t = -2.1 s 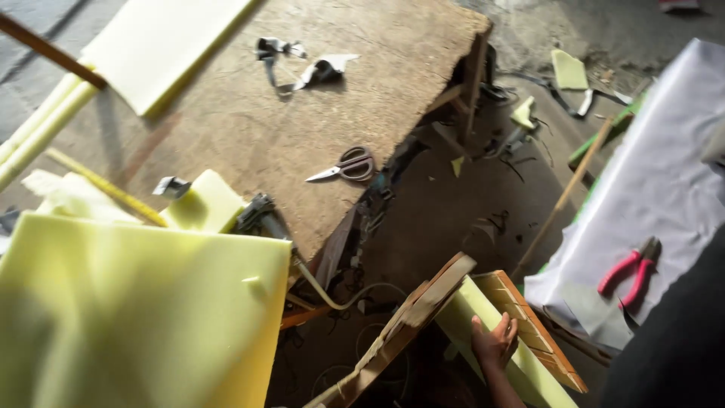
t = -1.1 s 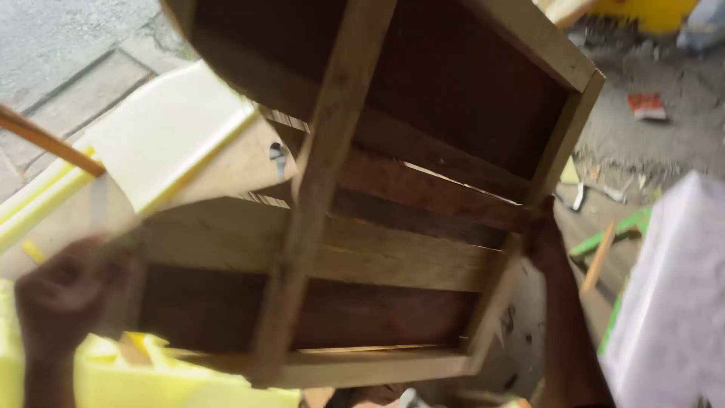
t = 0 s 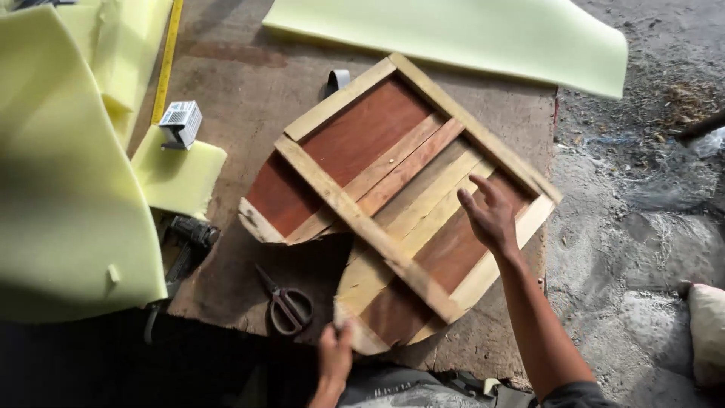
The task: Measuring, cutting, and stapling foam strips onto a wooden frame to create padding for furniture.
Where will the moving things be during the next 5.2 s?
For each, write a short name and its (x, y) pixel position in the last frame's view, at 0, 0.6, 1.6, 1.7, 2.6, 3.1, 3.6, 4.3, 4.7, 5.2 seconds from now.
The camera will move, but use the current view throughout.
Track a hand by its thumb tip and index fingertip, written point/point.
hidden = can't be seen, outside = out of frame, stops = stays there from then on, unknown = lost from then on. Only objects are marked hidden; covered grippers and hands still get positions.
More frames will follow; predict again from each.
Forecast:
wooden frame: (402, 204) (457, 189) (457, 189) (457, 189) (457, 189) (442, 194) (434, 200) (418, 177) stops
scissors: (283, 303) (277, 287) (274, 295) stops
large thin foam sheet: (62, 181) (62, 181) outside outside outside stops
small yellow foam block: (179, 176) (179, 176) (179, 176) (179, 176) (255, 225) (353, 242) (328, 220) (254, 195) stops
thin saw blade with red tip: hidden hidden hidden hidden (109, 210) (162, 189) (256, 304) (237, 199) (251, 197) (250, 211)
left hand: (349, 327)/(348, 328) (312, 309)/(301, 286) (147, 238)/(131, 231) (102, 232)/(98, 232) (97, 224)/(101, 208) (149, 204)/(155, 199) (226, 318)/(230, 313) (231, 243)/(232, 231) (241, 243)/(246, 239) (247, 245)/(250, 239)
right hand: (462, 193)/(470, 177) (382, 288)/(396, 261) (252, 240)/(277, 223) (217, 224)/(248, 212) (292, 241)/(314, 222) (380, 254)/(434, 263) (331, 243)/(391, 232) (262, 214)/(255, 168) (256, 211)/(247, 178) (260, 216)/(250, 178)

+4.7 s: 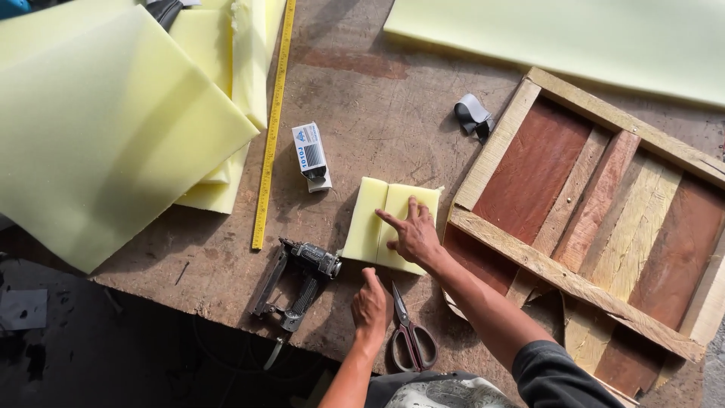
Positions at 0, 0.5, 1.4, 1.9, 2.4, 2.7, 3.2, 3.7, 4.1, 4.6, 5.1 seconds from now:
small yellow foam block: (393, 224) (390, 223) (405, 227) (406, 226) (403, 216) (403, 218) (405, 219) (408, 237) (403, 240) (406, 235) (419, 247)
thin saw blade with red tip: (381, 227) (378, 241) (364, 299) (412, 218) (410, 199) (404, 222) (381, 215) (401, 224) (398, 259) (407, 238) (349, 279)
left hand: (374, 278)/(377, 273) (378, 279)/(377, 271) (358, 351)/(360, 351) (406, 256)/(413, 266) (405, 256)/(407, 250) (393, 274)/(394, 268) (367, 269)/(369, 267) (394, 261)/(393, 262) (372, 298)/(377, 332) (398, 281)/(392, 273) (330, 328)/(327, 337)
right hand: (388, 243)/(379, 207) (387, 247)/(377, 205) (404, 239)/(400, 182) (417, 247)/(401, 210) (408, 243)/(398, 205) (406, 242)/(398, 203) (400, 259)/(437, 227) (419, 256)/(435, 217) (426, 239)/(401, 217) (427, 242)/(399, 213) (425, 247)/(408, 199)

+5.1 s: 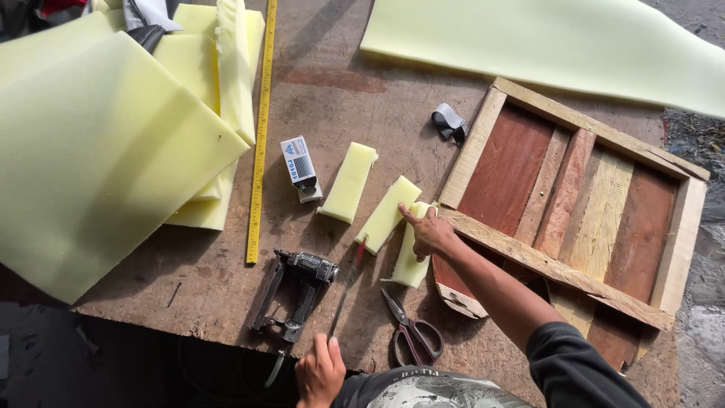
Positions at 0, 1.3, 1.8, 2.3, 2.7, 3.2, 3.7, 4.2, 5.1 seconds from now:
small yellow foam block: (415, 247) (387, 204) (487, 265) (498, 275) (493, 268) (496, 268) (495, 269) (492, 268) (489, 267)
short yellow foam strip: (387, 214) (353, 201) (374, 229) stops
thin saw blade with red tip: (348, 286) (222, 233) (316, 203) (320, 207) stops
pneumatic staple gun: (294, 296) (294, 296) (292, 301) (310, 297) (455, 330) (493, 321) (508, 313) (532, 241) (396, 344)
left hand: (334, 334)/(331, 344) (272, 284)/(267, 288) (328, 266)/(302, 248) (325, 317)/(305, 304) (458, 363)/(444, 347) (492, 358)/(487, 353) (512, 344)/(503, 341) (520, 265)/(523, 268) (409, 370)/(397, 355)
right hand: (419, 248)/(399, 203) (345, 237)/(367, 212) (480, 277)/(477, 255) (492, 289)/(490, 263) (486, 287)/(484, 264) (496, 282)/(488, 267) (504, 274)/(517, 246) (502, 271)/(513, 252) (417, 238)/(431, 218)

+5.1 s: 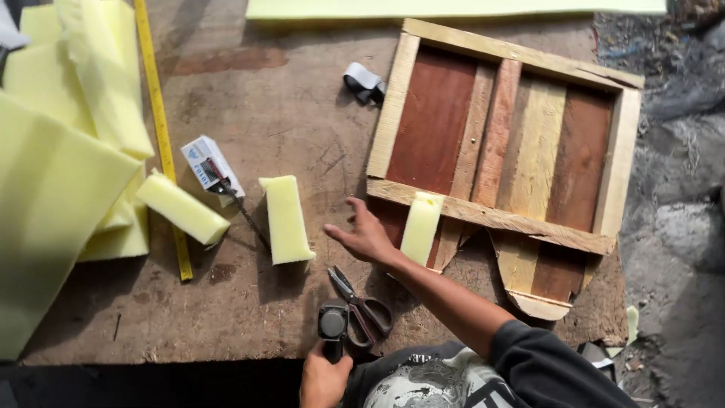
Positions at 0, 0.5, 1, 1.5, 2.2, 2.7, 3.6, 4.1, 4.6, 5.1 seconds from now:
large thin foam sheet: (45, 215) (45, 215) (45, 215) (45, 215) (45, 215) (45, 215) (45, 215) (45, 215) (45, 215) outside
short yellow foam strip: (287, 220) (360, 235) (575, 270) (570, 276) (561, 276) (552, 274) (545, 278) stops
pneumatic staple gun: (333, 333) (343, 358) (501, 342) (550, 328) (554, 311) (571, 252) (425, 321) (284, 311) (291, 301) (271, 308)
left hand: (348, 357)/(339, 342) (360, 388)/(353, 374) (526, 382)/(512, 371) (586, 374)/(578, 365) (595, 353)/(585, 341) (594, 283)/(595, 281) (464, 357)/(429, 324) (317, 314)/(288, 302) (333, 305)/(336, 292) (52, 239)/(76, 240)
right hand: (329, 226)/(347, 199) (367, 258)/(362, 215) (574, 298)/(567, 268) (572, 296)/(564, 272) (568, 282)/(572, 246) (560, 278)/(579, 249) (608, 292)/(612, 286) (476, 256)/(488, 234) (401, 222)/(429, 195) (406, 211)/(434, 189)

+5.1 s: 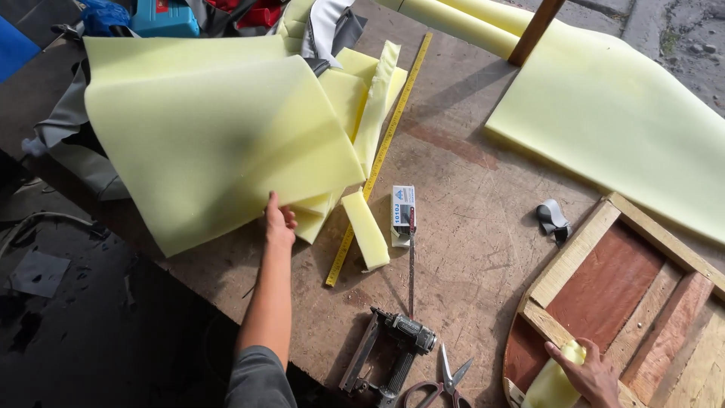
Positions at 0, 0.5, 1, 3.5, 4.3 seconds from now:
large thin foam sheet: (215, 136) (163, 38) (434, 321) stops
long rectangular foam slab: (312, 224) (312, 224) (312, 224) hidden outside
wide thick foam offcut: (342, 102) (310, 136) (314, 133) hidden (553, 257)
left hand: (273, 193)/(282, 202) (266, 159)/(234, 175) (289, 179)/(272, 189) unknown
right hand: (552, 345)/(579, 339) (547, 343)/(569, 342) (516, 361)/(539, 354) (498, 228)/(484, 216) outside

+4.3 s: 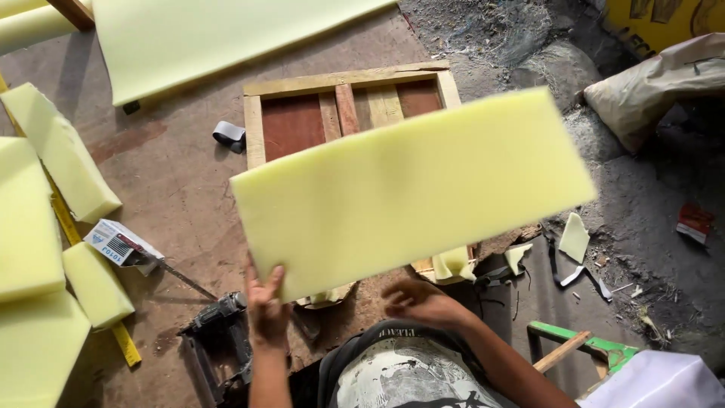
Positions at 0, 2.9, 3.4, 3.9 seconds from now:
long rectangular foam slab: (413, 193) (364, 250) stops
right hand: (391, 311)/(383, 293) (618, 56)/(658, 14) (592, 79)/(629, 37) (574, 149)/(619, 99)

